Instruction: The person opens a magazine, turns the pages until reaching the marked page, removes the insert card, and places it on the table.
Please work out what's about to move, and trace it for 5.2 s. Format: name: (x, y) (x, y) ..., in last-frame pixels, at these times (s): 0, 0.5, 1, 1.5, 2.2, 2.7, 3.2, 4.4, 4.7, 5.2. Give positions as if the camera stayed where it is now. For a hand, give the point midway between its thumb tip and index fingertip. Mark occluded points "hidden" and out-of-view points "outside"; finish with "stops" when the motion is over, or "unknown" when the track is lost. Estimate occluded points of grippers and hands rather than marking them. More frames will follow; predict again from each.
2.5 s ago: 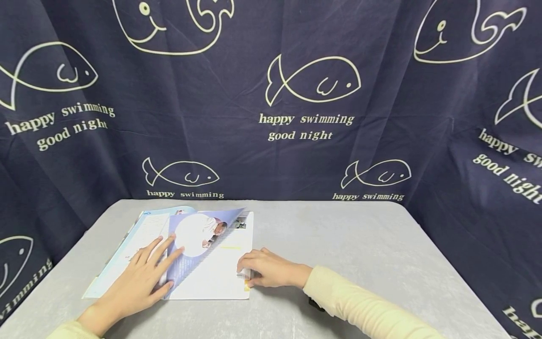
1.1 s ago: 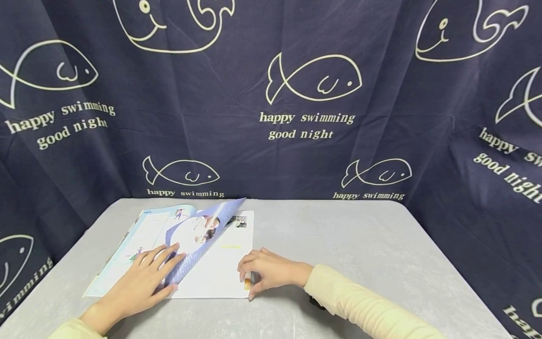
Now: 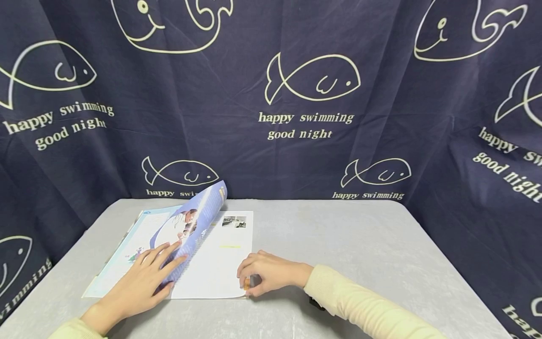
left hand: (183, 271) (182, 272) (181, 274) (180, 277) (186, 280) (187, 284) (188, 285) (185, 279) (184, 277) (183, 272)
right hand: (250, 294) (250, 293) (250, 290) (249, 283) (246, 276) (244, 271) (242, 266) (243, 255) stops

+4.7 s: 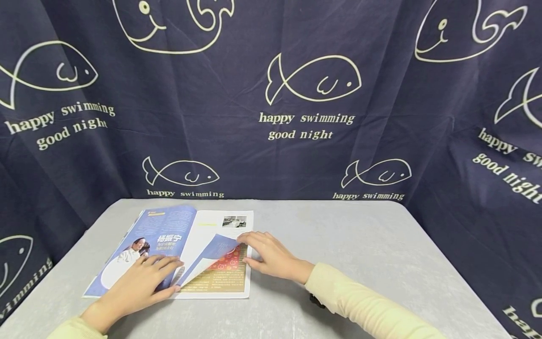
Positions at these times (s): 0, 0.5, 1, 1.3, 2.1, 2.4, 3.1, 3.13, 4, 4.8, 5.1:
pink bear-print card: (227, 259) (227, 259) (227, 259) (227, 259) (227, 259) (227, 259) (227, 259) (227, 259) (227, 259) (221, 247) (224, 245)
left hand: (185, 277) (183, 272) (178, 263) (177, 263) (183, 270) (183, 270) (181, 268) (181, 268) (179, 271) stops
right hand: (244, 251) (245, 253) (244, 256) (243, 257) (243, 248) (243, 244) (245, 235) (245, 234) (241, 238) stops

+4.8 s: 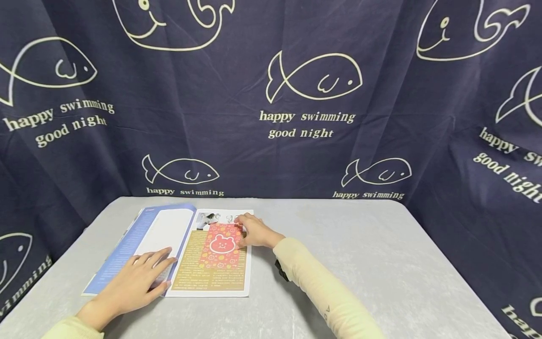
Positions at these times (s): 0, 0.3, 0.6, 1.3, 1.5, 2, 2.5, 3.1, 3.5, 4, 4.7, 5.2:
pink bear-print card: (222, 246) (222, 246) (222, 245) (222, 244) (222, 244) (222, 243) (223, 241) (226, 240) (230, 240) (242, 242) (265, 245) (276, 246)
right hand: (239, 236) (239, 236) (239, 236) (241, 237) (241, 235) (240, 233) (241, 230) (245, 227) (249, 226) (260, 226) (282, 230) (292, 232)

